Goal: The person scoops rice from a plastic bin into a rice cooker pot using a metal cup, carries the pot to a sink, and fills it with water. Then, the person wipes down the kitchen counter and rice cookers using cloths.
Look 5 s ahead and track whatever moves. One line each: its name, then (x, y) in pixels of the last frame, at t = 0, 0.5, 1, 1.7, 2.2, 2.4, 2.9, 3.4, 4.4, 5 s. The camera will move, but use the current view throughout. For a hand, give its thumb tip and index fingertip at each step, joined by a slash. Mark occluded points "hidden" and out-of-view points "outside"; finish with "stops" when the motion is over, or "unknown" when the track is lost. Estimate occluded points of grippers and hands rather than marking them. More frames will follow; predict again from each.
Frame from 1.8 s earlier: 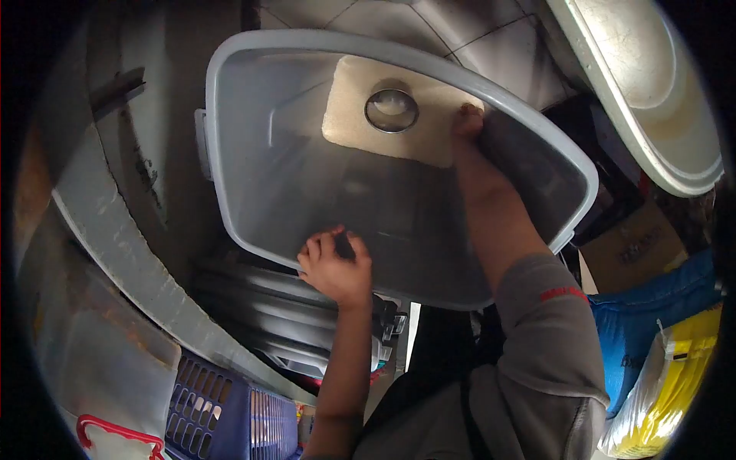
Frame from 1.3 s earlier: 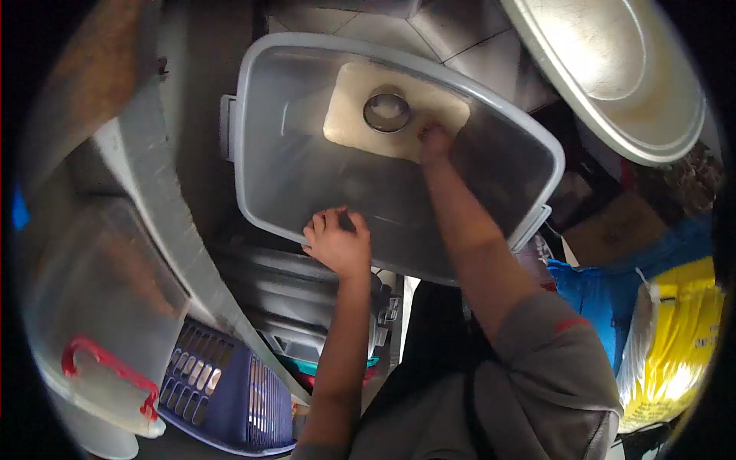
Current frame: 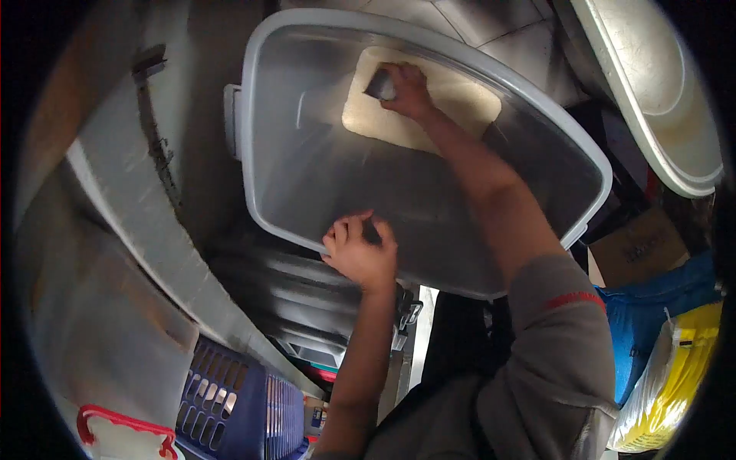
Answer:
small metal cup: (382, 84) (431, 133) (454, 209) hidden hidden hidden (494, 80) (385, 95) hidden hidden
left hand: (374, 220)/(368, 216) (371, 222)/(367, 220) (369, 227)/(364, 223) (367, 228)/(365, 225) (368, 227)/(364, 224) (375, 222)/(370, 218) (400, 202)/(394, 199) (402, 199)/(399, 195) (398, 203)/(393, 198) (395, 200)/(389, 194)
right hand: (383, 99)/(383, 68) (443, 145)/(422, 131) (489, 202)/(470, 144) unknown

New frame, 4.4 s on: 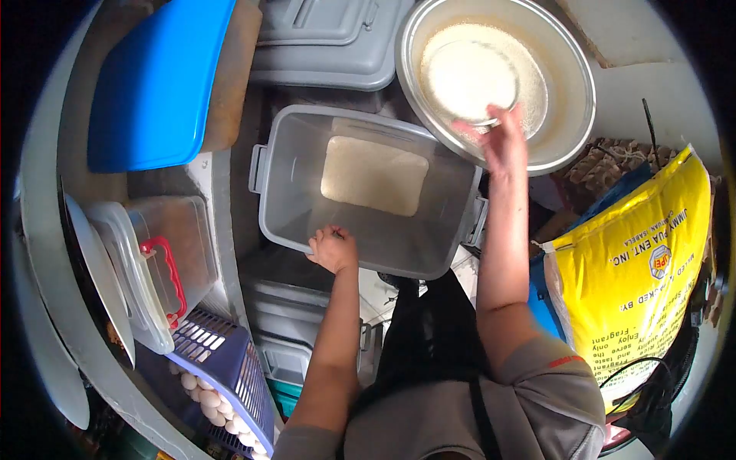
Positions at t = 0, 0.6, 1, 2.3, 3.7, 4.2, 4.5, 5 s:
small metal cup: (474, 84) (513, 60) (348, 161) (367, 192) (403, 172) (342, 183) (357, 179) (396, 145)
right hand: (491, 109)/(503, 86) (487, 88)/(508, 58) (359, 183)/(346, 157) (388, 202)/(384, 170) (392, 182)/(401, 165) (345, 184)/(351, 171) (370, 183)/(372, 161) (424, 156)/(409, 134)

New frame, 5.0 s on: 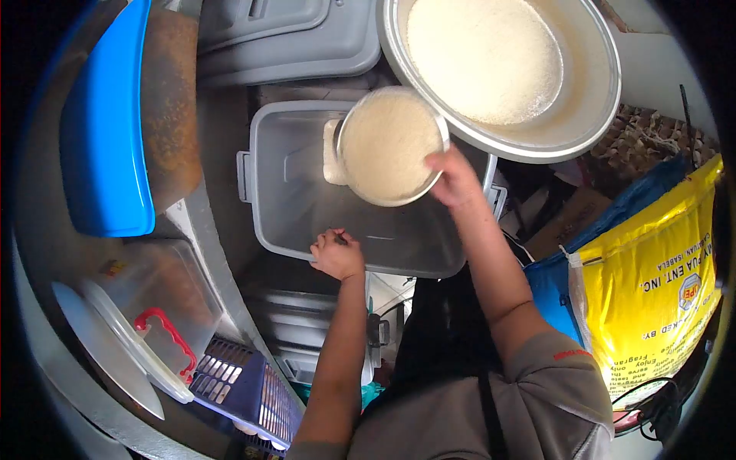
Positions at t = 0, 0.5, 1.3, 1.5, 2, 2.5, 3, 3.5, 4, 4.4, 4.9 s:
small metal cup: (392, 147) (533, 23) (417, 141) (368, 149) (359, 168) (383, 135) (544, 10) (348, 186) (392, 162) (341, 170) (365, 164)
right hand: (427, 161)/(407, 128) (524, 53)/(537, 11) (396, 151)/(415, 136) (360, 154)/(376, 139) (372, 178)/(380, 152) (418, 159)/(414, 111) (525, 41)/(538, 6) (363, 199)/(346, 166) (384, 171)/(395, 156) (353, 175)/(358, 158) (399, 177)/(390, 132)

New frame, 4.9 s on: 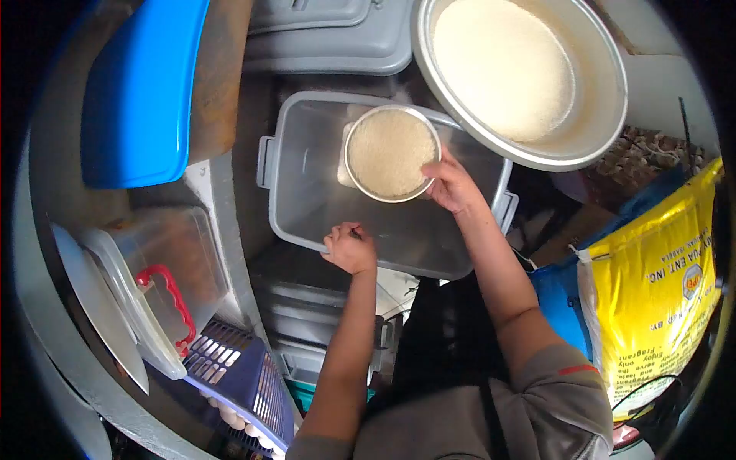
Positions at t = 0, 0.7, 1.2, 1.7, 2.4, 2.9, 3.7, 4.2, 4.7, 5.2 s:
small metal cup: (392, 154) (601, 31) (393, 188) (382, 174) (395, 192) (486, 63) (561, 26) (397, 146) (380, 157) (380, 157)
left hand: (356, 231)/(356, 228) (355, 229)/(355, 226) (355, 230)/(356, 226) (354, 233)/(355, 228) (359, 232)/(357, 226) (345, 314)/(339, 305) (311, 391)/(291, 393) (317, 379)/(294, 378) (311, 362)/(285, 368) (306, 362)/(291, 365)
right hand: (425, 167)/(417, 128) (575, 47)/(594, 21) (394, 186)/(398, 163) (368, 170)/(390, 161) (422, 206)/(419, 173) (553, 117)/(559, 86) (613, 99)/(670, 81) (423, 284)/(431, 246) (455, 294)/(453, 286) (467, 283)/(464, 278)

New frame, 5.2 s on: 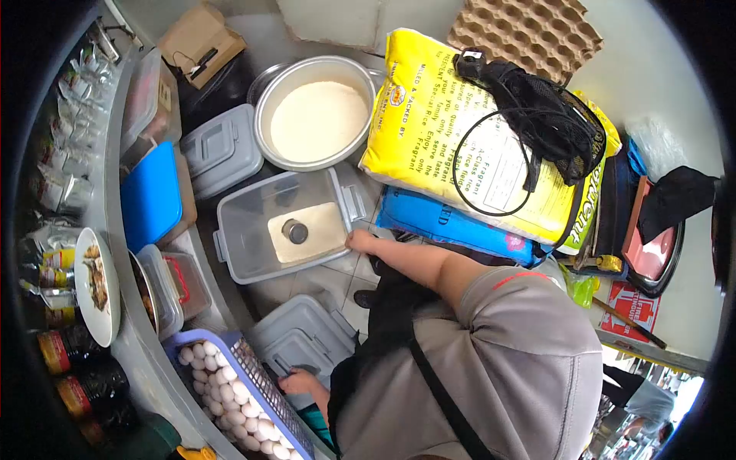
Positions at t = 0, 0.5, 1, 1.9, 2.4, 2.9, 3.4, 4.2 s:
translucent gray plastic rice bin: (287, 225) (280, 225) (280, 225) (280, 225) (265, 228) (254, 239) (240, 234) (242, 207)
gray plastic bin lid: (299, 351) (304, 334) (304, 316) (276, 214) (258, 223) (249, 237) (236, 235) (240, 206)
left hand: (290, 370)/(281, 378) (290, 344)/(280, 350) (300, 320)/(291, 323) (283, 204)/(271, 205) (266, 213)/(257, 216) (240, 234)/(230, 238) (218, 245)/(208, 252) (286, 156)/(269, 146)
right hand: (345, 242)/(347, 244) (330, 161)/(335, 163) (339, 154)/(338, 158) (337, 139)/(332, 145) (338, 144)/(339, 149) (341, 141)/(341, 146) (340, 145)/(338, 150) (337, 153)/(342, 163)

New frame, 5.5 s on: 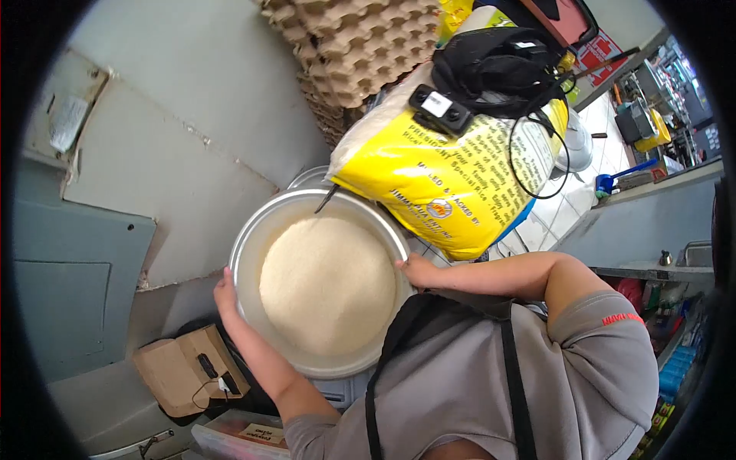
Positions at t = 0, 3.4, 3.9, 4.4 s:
large metal rice cooker pot: (321, 283) (646, 138) (647, 115) (634, 124)
right hand: (394, 261)/(407, 265) (642, 131)/(634, 136) (651, 125)/(645, 136) (659, 156)/(650, 159)

